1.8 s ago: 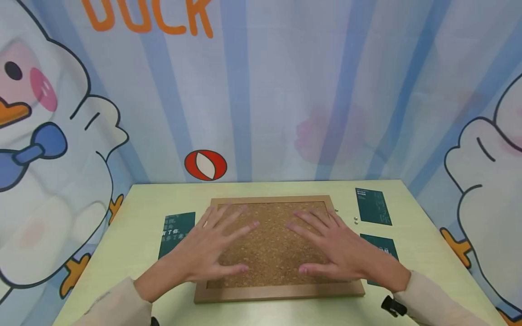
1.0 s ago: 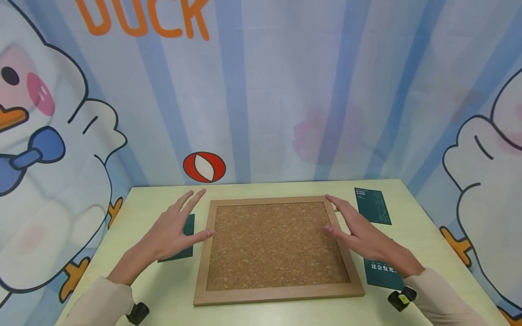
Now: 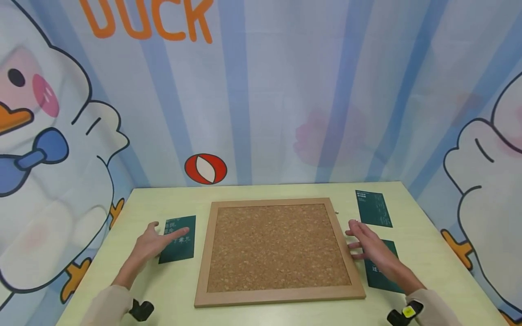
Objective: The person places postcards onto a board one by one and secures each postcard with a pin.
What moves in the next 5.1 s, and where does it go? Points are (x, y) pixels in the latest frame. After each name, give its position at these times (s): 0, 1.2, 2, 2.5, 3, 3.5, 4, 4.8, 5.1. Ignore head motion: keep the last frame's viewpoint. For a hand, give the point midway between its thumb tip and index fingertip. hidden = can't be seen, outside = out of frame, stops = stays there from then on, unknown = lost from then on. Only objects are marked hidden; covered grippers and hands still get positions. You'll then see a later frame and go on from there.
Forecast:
green postcard with white and faded text: (177, 239) (177, 240) (179, 241) (198, 229) (223, 229) (233, 232) (234, 236) stops
left hand: (177, 220) (178, 229) (185, 225) (200, 215) (224, 213) (233, 217) (233, 220) (235, 228) (235, 229)
right hand: (341, 217) (335, 234) stops

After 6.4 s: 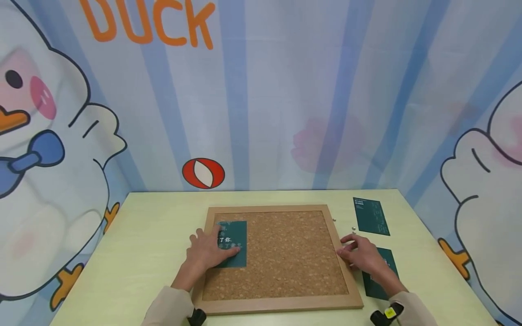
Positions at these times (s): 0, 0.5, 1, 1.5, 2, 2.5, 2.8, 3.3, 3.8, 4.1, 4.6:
small silver pin: (354, 233) (354, 233) (354, 232) (354, 233) (339, 225) (314, 221) (296, 221) (272, 225) (253, 226) (247, 223) (243, 224)
right hand: (333, 240) (345, 229) (346, 227) (347, 229) (333, 221) (310, 217) (293, 217) (270, 222) (253, 223) (247, 219) (245, 219)

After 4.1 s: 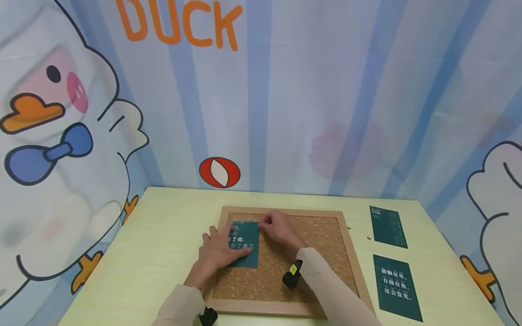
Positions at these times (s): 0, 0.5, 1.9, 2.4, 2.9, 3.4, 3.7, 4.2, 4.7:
right hand: (260, 221) (257, 220) (261, 218) (259, 218) (260, 219) (259, 219) (260, 217) (279, 212) (320, 219)

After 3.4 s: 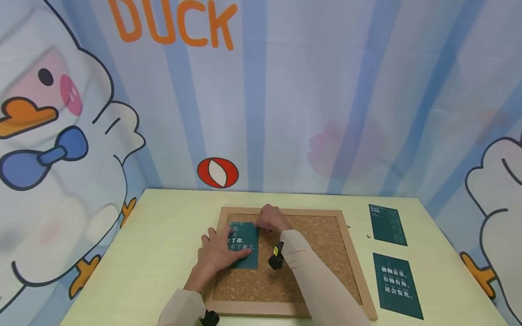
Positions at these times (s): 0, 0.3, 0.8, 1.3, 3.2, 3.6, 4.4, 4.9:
green postcard with three white text lines: (397, 284) (397, 284) (397, 284) (397, 284) (399, 282) (401, 276) (356, 243) (310, 243)
right hand: (258, 219) (259, 218) (278, 212) (319, 219) (390, 261) (384, 253) (345, 223) (304, 224)

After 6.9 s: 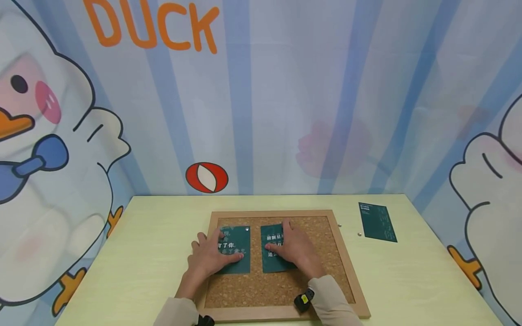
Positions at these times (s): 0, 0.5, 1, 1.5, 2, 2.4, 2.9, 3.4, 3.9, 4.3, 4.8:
left hand: (235, 237) (234, 237) (234, 237) (234, 238) (235, 238) (236, 237) (246, 223) (263, 219) stops
right hand: (273, 230) (273, 230) (274, 230) (272, 229) (272, 229) (272, 230) (272, 229) (273, 229) (273, 229) (294, 221) (348, 224)

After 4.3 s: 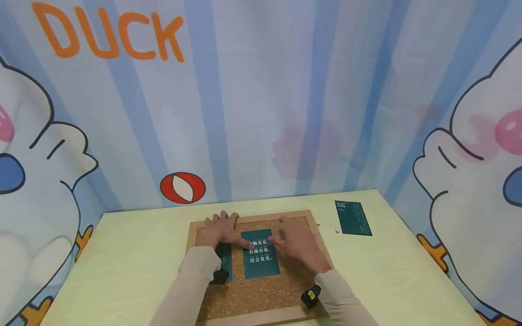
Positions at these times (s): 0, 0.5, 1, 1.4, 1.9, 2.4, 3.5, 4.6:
small silver pin: (337, 232) (337, 232) (338, 232) (337, 232) (337, 232) (325, 228) (271, 231) (270, 232)
right hand: (274, 224) (326, 222) (331, 228) (330, 229) (330, 230) (320, 224) (270, 227) (268, 226)

